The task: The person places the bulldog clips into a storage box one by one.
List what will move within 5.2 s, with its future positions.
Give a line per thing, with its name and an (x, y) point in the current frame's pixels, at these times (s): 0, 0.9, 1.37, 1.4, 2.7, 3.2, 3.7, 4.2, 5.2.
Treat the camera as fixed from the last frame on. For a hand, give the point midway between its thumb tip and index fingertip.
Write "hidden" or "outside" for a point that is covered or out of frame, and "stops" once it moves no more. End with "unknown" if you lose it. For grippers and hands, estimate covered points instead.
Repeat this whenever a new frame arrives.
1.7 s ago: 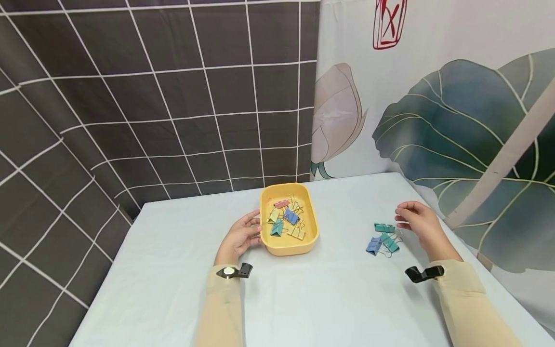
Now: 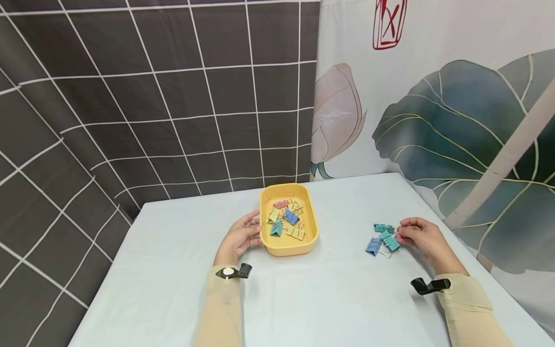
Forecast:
teal binder clip: (389, 241) (403, 234) (390, 220) (387, 218) (317, 207) (303, 208) (290, 211) (288, 213) (287, 227)
right hand: (404, 227) (417, 221) (406, 207) (405, 206) (333, 197) (317, 198) (304, 201) (300, 203) (330, 192)

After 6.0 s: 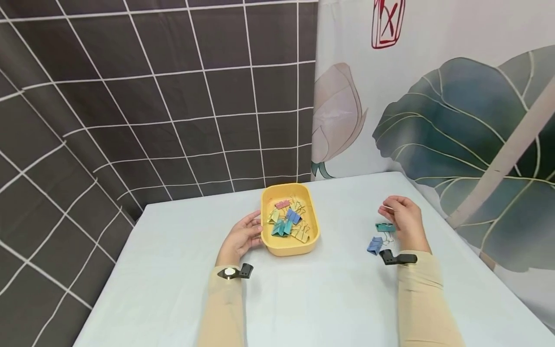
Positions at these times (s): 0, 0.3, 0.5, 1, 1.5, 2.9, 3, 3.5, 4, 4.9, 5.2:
teal binder clip: (385, 227) (385, 227) (385, 227) (385, 227) (384, 227) (372, 209) (368, 208) (350, 206) (332, 206) (304, 209) (299, 208)
right hand: (392, 199) (407, 205) (409, 209) (404, 222) (398, 223) (385, 206) (382, 204) (363, 202) (344, 202) (316, 207) (312, 209)

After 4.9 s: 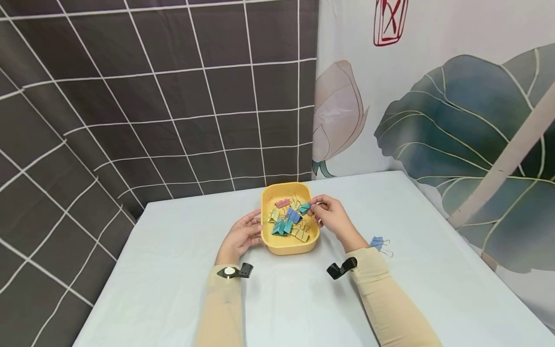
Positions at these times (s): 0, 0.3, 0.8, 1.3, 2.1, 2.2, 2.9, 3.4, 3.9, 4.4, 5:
teal binder clip: (304, 208) (299, 207) (299, 220) stops
blue binder clip: (377, 243) (377, 243) (377, 243) (377, 243) (377, 243) (377, 243) (375, 244) (374, 242) (373, 235) (368, 228) (347, 212)
right hand: (316, 206) (312, 208) (314, 209) (332, 202) (387, 209) (390, 212) (388, 234) (386, 233) (387, 229) (382, 221) (361, 205)

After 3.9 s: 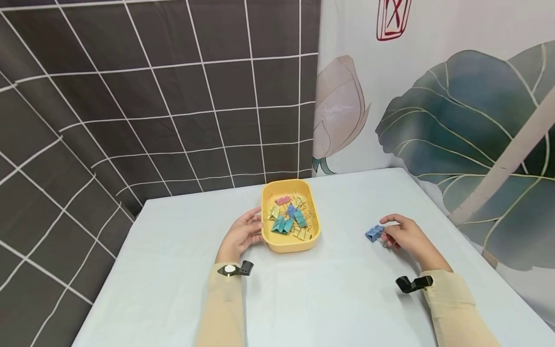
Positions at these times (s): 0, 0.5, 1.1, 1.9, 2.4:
blue binder clip: (374, 233) (369, 226) (348, 210) (316, 198) (298, 200)
right hand: (388, 227) (383, 218) (362, 203) (327, 189) (312, 191)

